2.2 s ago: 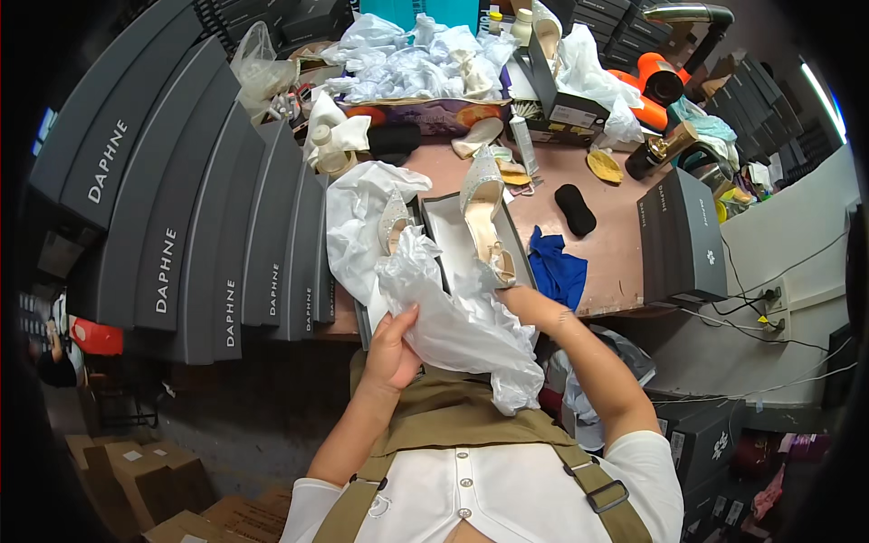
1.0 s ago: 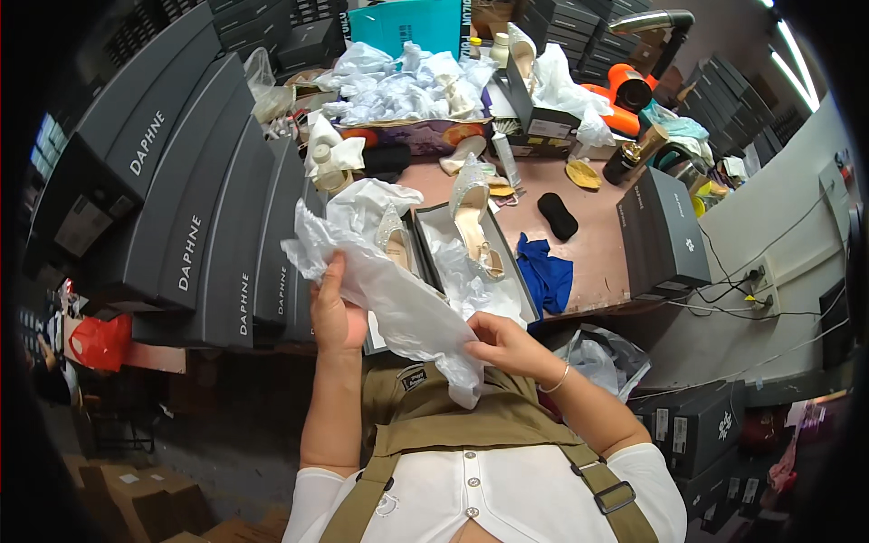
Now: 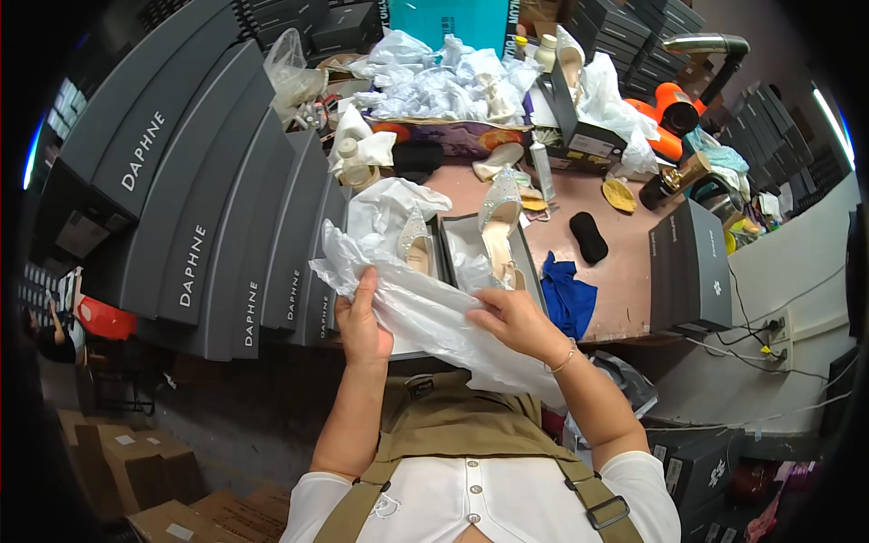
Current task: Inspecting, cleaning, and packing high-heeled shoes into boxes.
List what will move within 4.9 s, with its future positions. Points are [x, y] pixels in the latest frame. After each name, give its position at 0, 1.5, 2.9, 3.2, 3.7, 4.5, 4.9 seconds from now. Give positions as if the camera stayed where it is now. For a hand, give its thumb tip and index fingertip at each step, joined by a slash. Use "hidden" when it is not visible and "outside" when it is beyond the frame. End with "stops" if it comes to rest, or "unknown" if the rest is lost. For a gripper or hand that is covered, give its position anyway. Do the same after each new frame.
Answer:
silver rhinestone high-heeled shoe: [417, 248] [459, 444] [459, 421] [463, 424] [453, 416] [447, 408] [416, 423]
thin white tissue sheet: [432, 316] [426, 358] [438, 357] [440, 349] [466, 377] [465, 383] [485, 358]
left hand: [366, 270]/[362, 257] [430, 395]/[449, 373] [443, 392]/[449, 367] [457, 384]/[466, 369] [440, 390]/[449, 386] [453, 385]/[465, 362] [437, 369]/[443, 339]
right hand: [478, 323]/[487, 296] [487, 400]/[487, 390] [535, 388]/[529, 378] [531, 365]/[518, 345] [525, 285]/[495, 274] [532, 374]/[526, 348] [476, 407]/[473, 399]

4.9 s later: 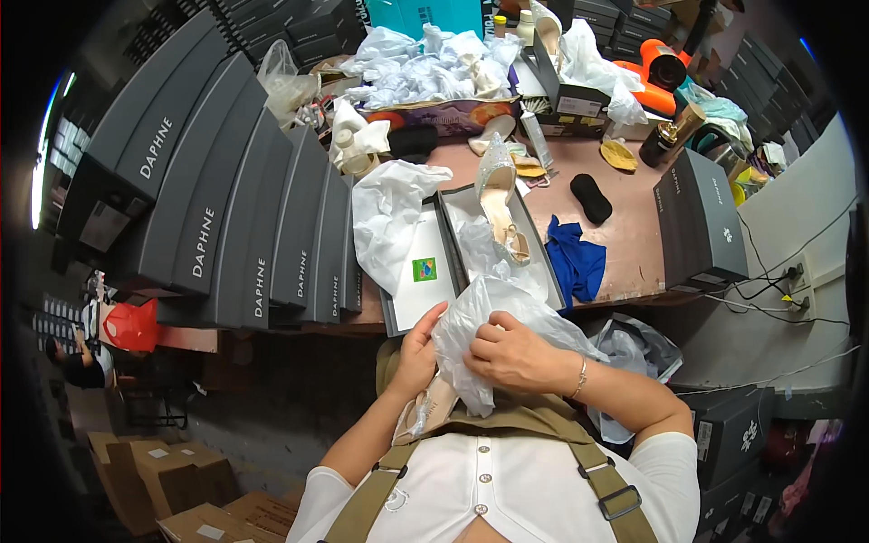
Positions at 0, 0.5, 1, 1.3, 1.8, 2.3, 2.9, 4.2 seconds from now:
silver rhinestone high-heeled shoe: [434, 398] [418, 405] [422, 389] [416, 389] [464, 380] [459, 373] [449, 359] [455, 362]
thin white tissue sheet: [492, 319] [503, 322] [485, 326] [472, 316] [448, 307] [438, 312] [419, 292] [427, 291]
left hand: [446, 336]/[450, 306] [452, 342]/[447, 307] [450, 337]/[446, 305] [431, 327]/[426, 302] [441, 317]/[423, 290] [434, 321]/[416, 282] [427, 321]/[411, 285] [427, 317]/[411, 279]
right hand: [485, 368]/[482, 360] [460, 377]/[459, 367] [498, 288]/[502, 292] [511, 304]/[518, 301] [430, 329]/[430, 314] [461, 349]/[452, 325] [434, 305]/[431, 280] [452, 311]/[442, 281]

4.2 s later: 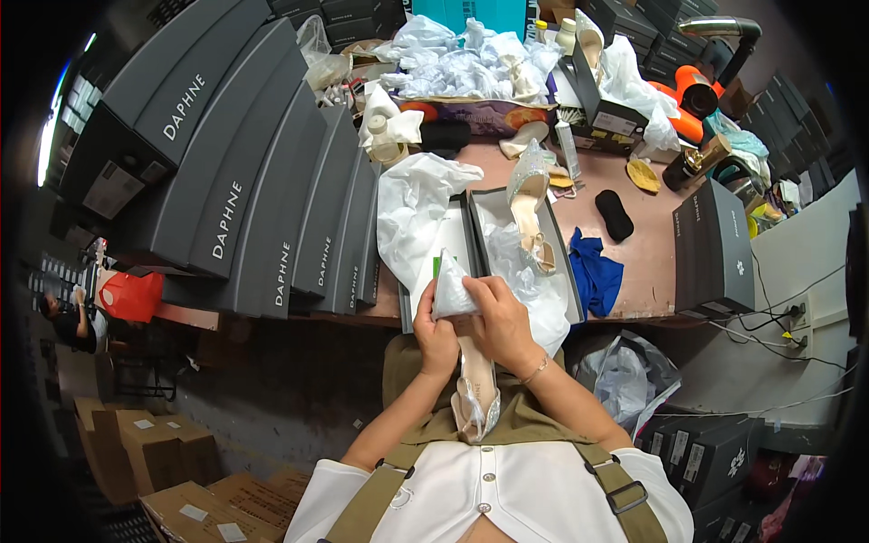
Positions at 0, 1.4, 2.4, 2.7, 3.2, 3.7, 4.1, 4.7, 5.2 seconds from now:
silver rhinestone high-heeled shoe: [472, 364] [606, 246] [460, 309] [496, 287] [542, 320] hidden hidden hidden hidden
thin white tissue sheet: [452, 289] [610, 188] hidden hidden hidden hidden hidden hidden hidden
thin white tissue sheet: [511, 258] [511, 258] [511, 258] [511, 258] [511, 258] [511, 258] [508, 257] [450, 259] [500, 316]
white fabric dust bag: [415, 210] [418, 225] [442, 259] [451, 236] [523, 221] [649, 277] [656, 275] stops
left hand: [447, 315]/[435, 275] [450, 167]/[434, 179] [411, 269]/[411, 251] [423, 236]/[426, 216] [494, 329]/[517, 315] [578, 405]/[612, 385] [481, 233]/[475, 225] [362, 227]/[342, 214] [457, 288]/[450, 288]
right hand: [476, 312]/[471, 281] [637, 310]/[596, 282] [514, 341]/[489, 315] [563, 310]/[512, 300] [538, 327]/[511, 279] [600, 278]/[602, 256] [595, 314]/[595, 293] [544, 279]/[536, 270] [583, 311]/[585, 304]

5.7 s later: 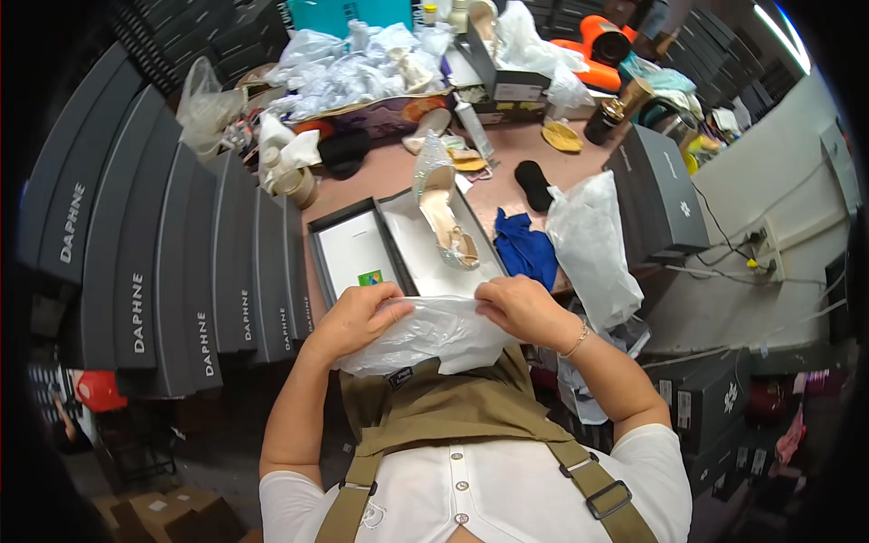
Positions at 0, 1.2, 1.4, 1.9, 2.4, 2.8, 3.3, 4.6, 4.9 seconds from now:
silver rhinestone high-heeled shoe: [440, 205] [440, 205] [440, 205] [440, 205] [440, 205] [440, 205] [440, 205] [405, 406] [432, 398]
thin white tissue sheet: [432, 335] [446, 291] [451, 294] [397, 266] [406, 274] [417, 294] [422, 268] [345, 313] [379, 325]
left hand: [407, 308]/[398, 305] [320, 268]/[326, 270] [331, 268]/[336, 273] [268, 261]/[292, 235] [385, 279]/[388, 264] [353, 266]/[350, 253] [360, 233]/[359, 217] [344, 387]/[395, 361] [379, 345]/[391, 319]
right hand: [483, 318]/[482, 294] [571, 265]/[569, 278] [570, 274]/[578, 280] [430, 271]/[445, 269] [423, 236]/[431, 239] [505, 319]/[512, 314] [453, 298]/[451, 294] [407, 367]/[376, 339] [439, 375]/[408, 336]

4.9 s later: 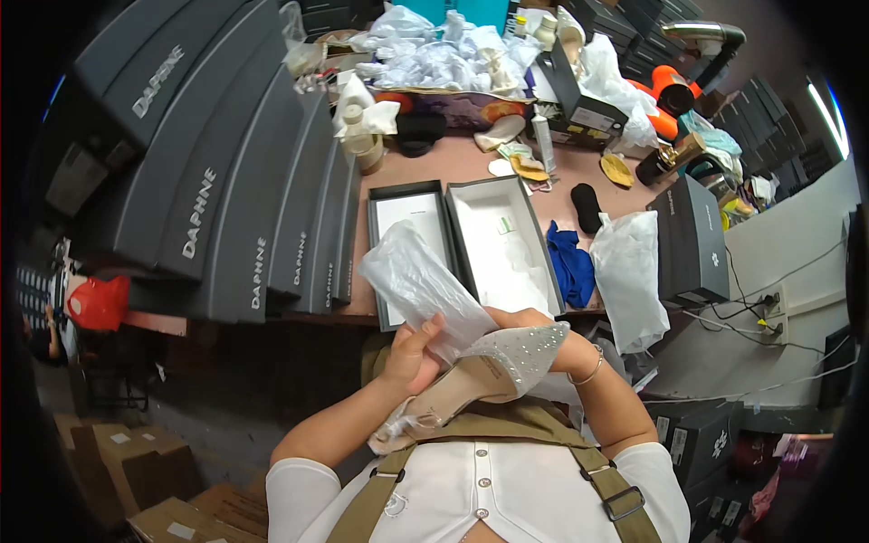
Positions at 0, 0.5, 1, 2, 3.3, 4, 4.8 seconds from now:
silver rhinestone high-heeled shoe: [468, 381] [458, 378] [442, 382] [443, 387] [437, 370] [414, 374] [406, 372]
thin white tissue sheet: [434, 299] [437, 291] [419, 328] [463, 318] [438, 317] [427, 304] [440, 318]
left hand: [435, 317]/[443, 297] [463, 354]/[467, 335] [443, 365]/[448, 338] [464, 362]/[472, 334] [429, 345]/[444, 320] [416, 346]/[426, 312] [447, 300]/[444, 258]
right hand: [490, 357]/[468, 313] [520, 338]/[507, 316] [520, 333]/[508, 317] [535, 347]/[523, 329] [526, 299]/[510, 293] [510, 299]/[490, 295] [470, 300]/[446, 262]

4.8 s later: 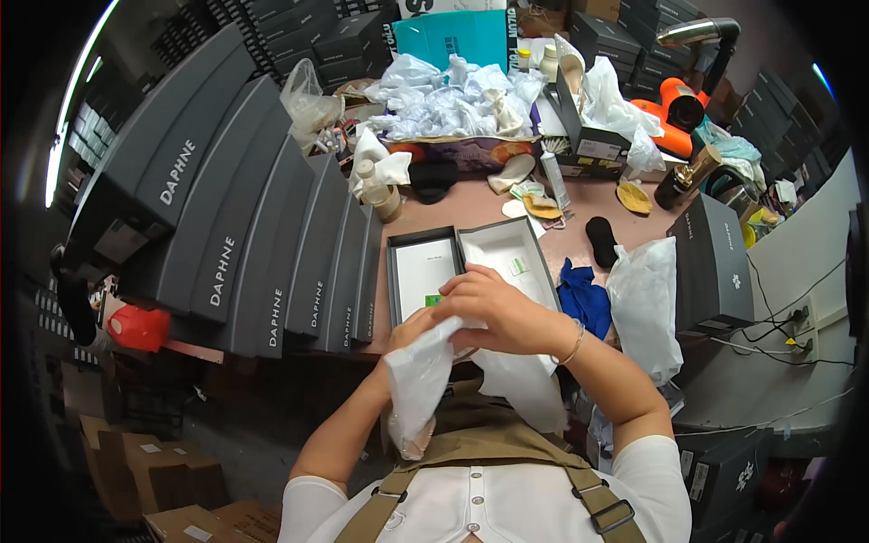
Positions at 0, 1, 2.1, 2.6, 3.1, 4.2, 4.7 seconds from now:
silver rhinestone high-heeled shoe: [418, 407] [456, 397] [462, 408] [456, 395] stops
thin white tissue sheet: [441, 360] [488, 343] [452, 355] [450, 355] [446, 361] [436, 350] [433, 346]
left hand: [453, 343]/[451, 304] [456, 355]/[445, 316] [425, 357]/[435, 329] [446, 357]/[434, 316] [443, 355]/[430, 322] [436, 357]/[423, 325] [433, 361]/[421, 328]
right hand: [465, 345]/[441, 311] [506, 302]/[508, 289] [429, 398]/[422, 386] [460, 415]/[443, 392] [458, 415]/[453, 401] [450, 396]/[446, 386] [456, 384]/[440, 372]

